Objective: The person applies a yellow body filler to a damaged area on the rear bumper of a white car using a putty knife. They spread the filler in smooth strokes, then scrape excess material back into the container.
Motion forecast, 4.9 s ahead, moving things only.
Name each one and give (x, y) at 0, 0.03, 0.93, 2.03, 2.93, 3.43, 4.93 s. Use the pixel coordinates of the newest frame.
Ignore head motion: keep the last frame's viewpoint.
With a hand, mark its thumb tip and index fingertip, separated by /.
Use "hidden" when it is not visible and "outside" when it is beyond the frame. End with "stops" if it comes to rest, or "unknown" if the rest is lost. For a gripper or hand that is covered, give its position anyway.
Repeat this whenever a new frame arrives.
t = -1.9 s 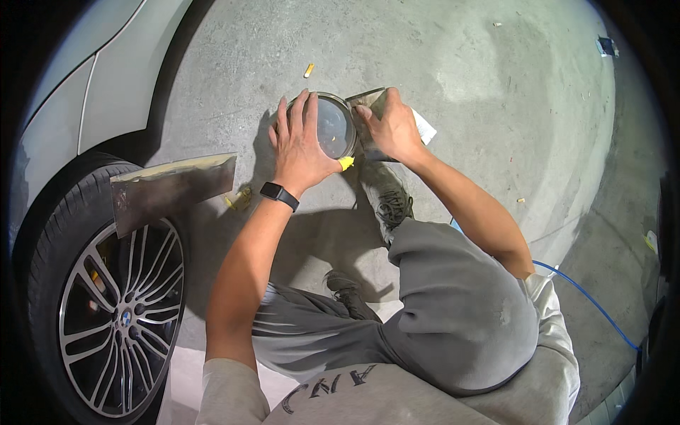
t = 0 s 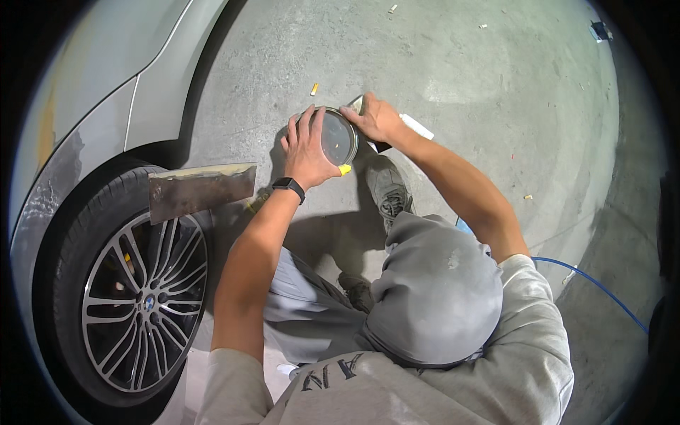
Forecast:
round metal filler can with lid: (330, 137) (331, 137) (330, 138) (335, 146) (329, 147) (330, 149) (330, 157)
small putty knife with dark grip: (364, 117) (364, 117) (357, 116) (370, 128) (366, 129) (364, 133) (353, 129)
left hand: (341, 168)/(319, 108) (341, 168)/(320, 108) (341, 169)/(316, 108) (339, 178)/(333, 115) (342, 174)/(321, 118) (340, 177)/(323, 120) (335, 186)/(323, 126)
right hand: (341, 111)/(369, 105) (341, 111)/(368, 107) (335, 108)/(357, 107) (354, 121)/(382, 117) (350, 125)/(381, 123) (345, 124)/(369, 125) (337, 127)/(360, 121)

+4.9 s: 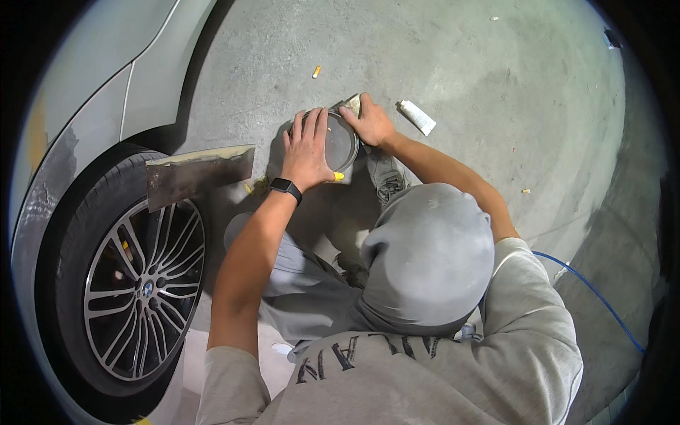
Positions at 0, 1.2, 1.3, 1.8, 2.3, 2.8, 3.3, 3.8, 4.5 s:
round metal filler can with lid: (330, 141) (327, 142) (325, 140) (330, 145) (331, 147) (322, 149) (325, 154) (325, 153) (317, 159)
small putty knife with dark grip: (355, 113) (360, 119) (360, 118) (357, 114) (354, 118) (349, 116) (349, 120) (348, 121) (373, 136)
left hand: (334, 170)/(324, 109) (346, 166)/(305, 117) (353, 161)/(297, 124) (333, 174)/(325, 113) (333, 173)/(327, 115) (333, 176)/(301, 122) (326, 172)/(321, 122) (321, 170)/(321, 123) (305, 130)/(313, 129)
right hand: (338, 110)/(362, 105) (345, 114)/(372, 111) (346, 117)/(375, 110) (339, 113)/(365, 110) (338, 114)/(356, 113) (334, 120)/(364, 110) (331, 120)/(354, 116) (331, 119)/(353, 119) (370, 129)/(388, 122)

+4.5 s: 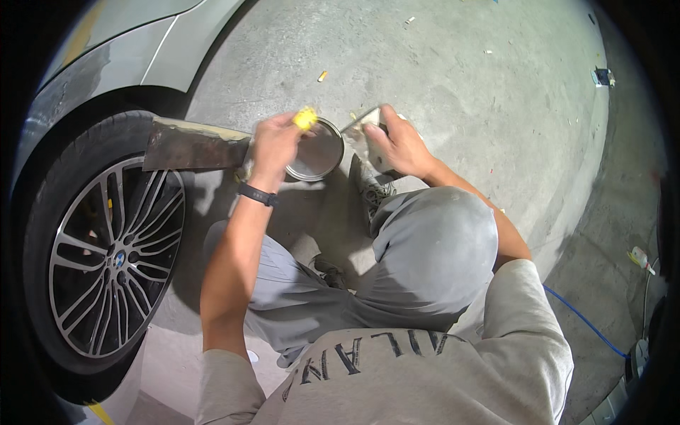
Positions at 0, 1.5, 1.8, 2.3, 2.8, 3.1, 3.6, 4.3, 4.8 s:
round metal filler can with lid: (314, 150) (316, 148) (310, 134) (300, 122) stops
wide rectangular metal spreader: (198, 146) (375, 129) (369, 144) (350, 143) (349, 145) (347, 148) (348, 147) (334, 147) (351, 136)
small putty knife with dark grip: (368, 138) (417, 137) stops
left hand: (309, 121)/(316, 122) (316, 176)/(317, 120) (305, 165)/(311, 109) (304, 147)/(289, 92) (307, 148)/(293, 94) (307, 150)/(294, 96) (306, 147)/(296, 92) (304, 147)/(294, 91) (311, 149)/(288, 91)
right hand: (368, 129)/(383, 126) (383, 77)/(391, 83) (369, 101)/(378, 100) (346, 109)/(368, 102) (332, 109)/(367, 110) (331, 108)/(361, 116) (330, 110)/(366, 106) (323, 107)/(349, 110) (329, 98)/(362, 95)

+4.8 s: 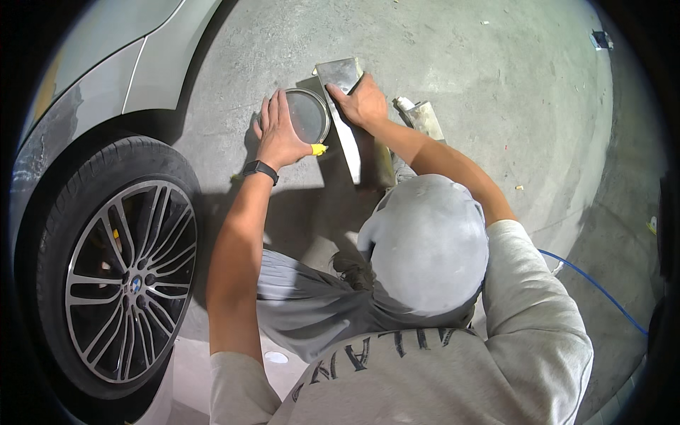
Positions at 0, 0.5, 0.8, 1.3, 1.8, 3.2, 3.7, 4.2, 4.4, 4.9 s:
wide rectangular metal spreader: (356, 127) (351, 130) (348, 132) (364, 121) (364, 126) (352, 131) (354, 127) (203, 138) (174, 142) (252, 157)
left hand: (316, 146)/(282, 90) (318, 142)/(290, 90) (318, 143)/(293, 90) (306, 153)/(316, 92) (327, 134)/(275, 104) (322, 139)/(273, 106) (318, 136)/(276, 103) (227, 173)/(230, 173) (188, 193)/(192, 198) (224, 173)/(234, 180)
right hand: (326, 91)/(361, 83) (318, 97)/(353, 92) (317, 97)/(350, 94) (328, 79)/(360, 79) (323, 92)/(357, 81) (312, 97)/(349, 93) (325, 75)/(353, 86) (369, 16)/(349, 34) (384, 92)/(370, 92) (419, 126)/(434, 111)

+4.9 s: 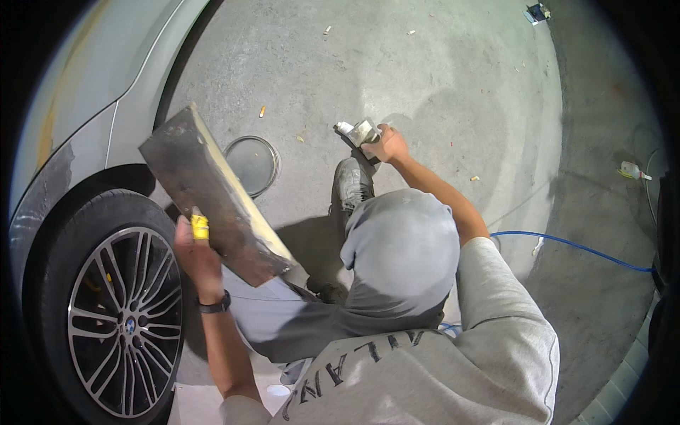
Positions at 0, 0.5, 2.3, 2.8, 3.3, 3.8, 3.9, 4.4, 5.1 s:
wide rectangular metal spreader: (218, 197) (228, 203) (187, 160) (168, 191) (195, 240) (209, 272) (210, 281) (201, 277) (216, 258)
small putty knife with dark grip: (365, 136) (379, 138) (278, 225) (283, 318) (259, 156) (298, 139) (296, 133) (312, 62) (239, 318)
small putty knife with dark grip: (363, 134) (372, 133) hidden (377, 145) stops
left hand: (196, 213)/(206, 218) (217, 209)/(222, 224) (157, 185)/(133, 105) (132, 186)/(118, 124) (166, 229)/(155, 169) (193, 270)/(165, 218) (194, 276)/(164, 223) (185, 280)/(148, 230) (189, 230)/(199, 190)
right hand: (368, 146)/(379, 129) (383, 141)/(389, 130) (284, 166)/(274, 78) (271, 291)/(236, 256) (243, 190)/(212, 99) (335, 96)/(297, 71) (336, 120)/(296, 100) (321, 92)/(335, 18) (242, 329)/(200, 294)

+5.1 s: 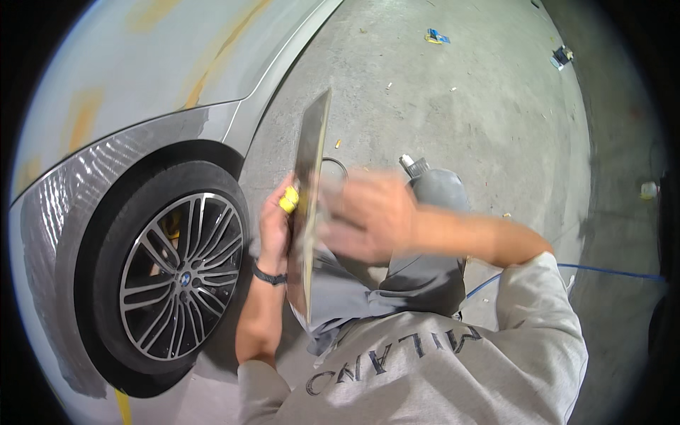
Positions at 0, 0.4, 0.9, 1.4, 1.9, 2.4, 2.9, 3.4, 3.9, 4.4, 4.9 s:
wide rectangular metal spreader: (308, 207) (335, 212) (307, 147) (253, 189) stops
small putty knife with dark grip: (331, 212) (354, 81) (308, 250) (393, 127) (365, 151) (337, 181) (328, 198) (339, 196) (333, 204) (333, 215) (327, 197)
left hand: (291, 189)/(299, 172) (323, 222)/(371, 203) (303, 174)/(305, 164) (256, 205)/(258, 211) (337, 215)/(335, 201) (314, 197)/(321, 194) (175, 160)/(190, 118) (153, 164)/(179, 126) (165, 154)/(193, 111) (173, 175)/(193, 131) (134, 178)/(163, 139)
right hand: (329, 224)/(325, 176) (351, 81)/(372, 49) (313, 254)/(297, 187) (395, 109)/(388, 93) (377, 136)/(367, 114) (351, 168)/(332, 141) (356, 189)/(329, 155) (361, 192)/(340, 160) (351, 204)/(330, 169) (355, 212)/(333, 181) (349, 195)/(328, 165)

